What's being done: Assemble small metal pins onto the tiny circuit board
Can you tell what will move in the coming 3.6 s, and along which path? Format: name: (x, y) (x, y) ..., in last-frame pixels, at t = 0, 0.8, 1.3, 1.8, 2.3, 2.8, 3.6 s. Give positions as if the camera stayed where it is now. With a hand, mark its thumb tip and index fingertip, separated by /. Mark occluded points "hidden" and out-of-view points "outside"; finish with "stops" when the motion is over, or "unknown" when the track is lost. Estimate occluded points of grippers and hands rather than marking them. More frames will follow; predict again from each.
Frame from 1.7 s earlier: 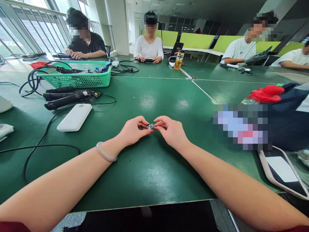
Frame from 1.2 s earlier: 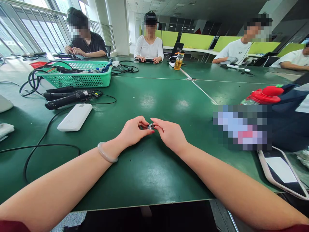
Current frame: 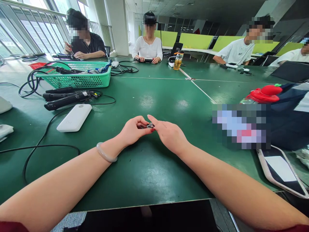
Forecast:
left hand: (154, 131)/(147, 126) (154, 129)/(150, 125) (154, 127)/(151, 125) (153, 125)/(153, 124) (156, 128)/(155, 126) (126, 117)/(130, 114) (107, 110)/(110, 110)
right hand: (157, 127)/(148, 117) (153, 127)/(150, 125) (153, 128)/(150, 126) (153, 128)/(151, 127) (147, 133)/(151, 129) (151, 128)/(154, 123) (155, 123)/(155, 124)

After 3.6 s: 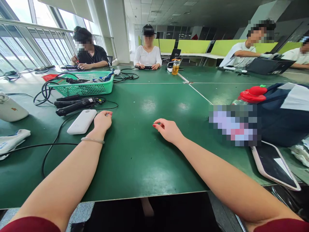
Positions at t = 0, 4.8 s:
black USB cable: (43, 144) (83, 94)
left hand: (111, 114)/(113, 114) (110, 83)/(115, 84)

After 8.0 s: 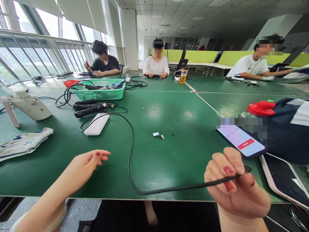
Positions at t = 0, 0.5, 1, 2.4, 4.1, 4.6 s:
black USB cable: (130, 171) (121, 185) (79, 164) (59, 177) (100, 205) (145, 194)
left hand: (102, 153)/(106, 159) (111, 151)/(112, 152) (98, 164)/(110, 147) (121, 183)/(119, 174) (55, 155)/(42, 158) (141, 195)/(133, 219)
right hand: (243, 177)/(238, 174) (182, 200)/(190, 200) (138, 168)/(130, 159) (134, 176)/(134, 173) outside/(198, 200) (127, 166)/(119, 162)

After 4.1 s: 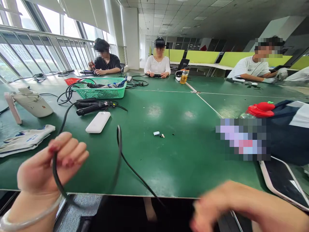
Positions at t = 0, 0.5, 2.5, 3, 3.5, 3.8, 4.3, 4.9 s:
black USB cable: (104, 198) (146, 189) hidden (175, 165) (171, 150) stops
small yellow connector: (115, 104) (115, 104) (115, 104) (118, 102) (119, 101) (119, 101) (121, 104) (121, 104)
left hand: (62, 150)/(50, 153) (142, 190)/(134, 213) unknown
right hand: outside/(197, 196) (130, 163)/(122, 158) unknown

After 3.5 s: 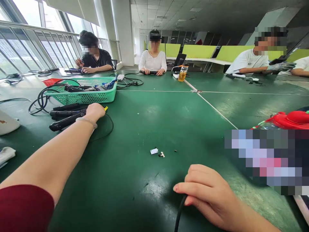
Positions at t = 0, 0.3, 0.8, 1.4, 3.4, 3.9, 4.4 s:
black USB cable: (180, 211) (180, 212) (180, 211) (179, 211) (180, 213) (195, 227) outside
right hand: (187, 200)/(177, 191) (187, 198)/(177, 191) (188, 197)/(178, 191) (187, 197)/(178, 192) (187, 199)/(178, 195) (222, 167)/(213, 165) (239, 195)/(226, 190)

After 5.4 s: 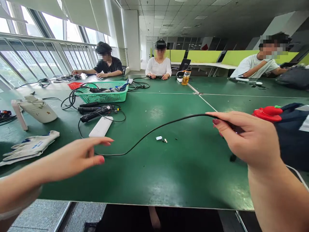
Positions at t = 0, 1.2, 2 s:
black USB cable: (138, 142) (131, 146) (102, 147)
left hand: (105, 155)/(111, 142) (86, 111)/(83, 104) (133, 145)/(134, 136)
right hand: (215, 121)/(208, 115) (183, 150)/(175, 148) (155, 151)/(141, 146)

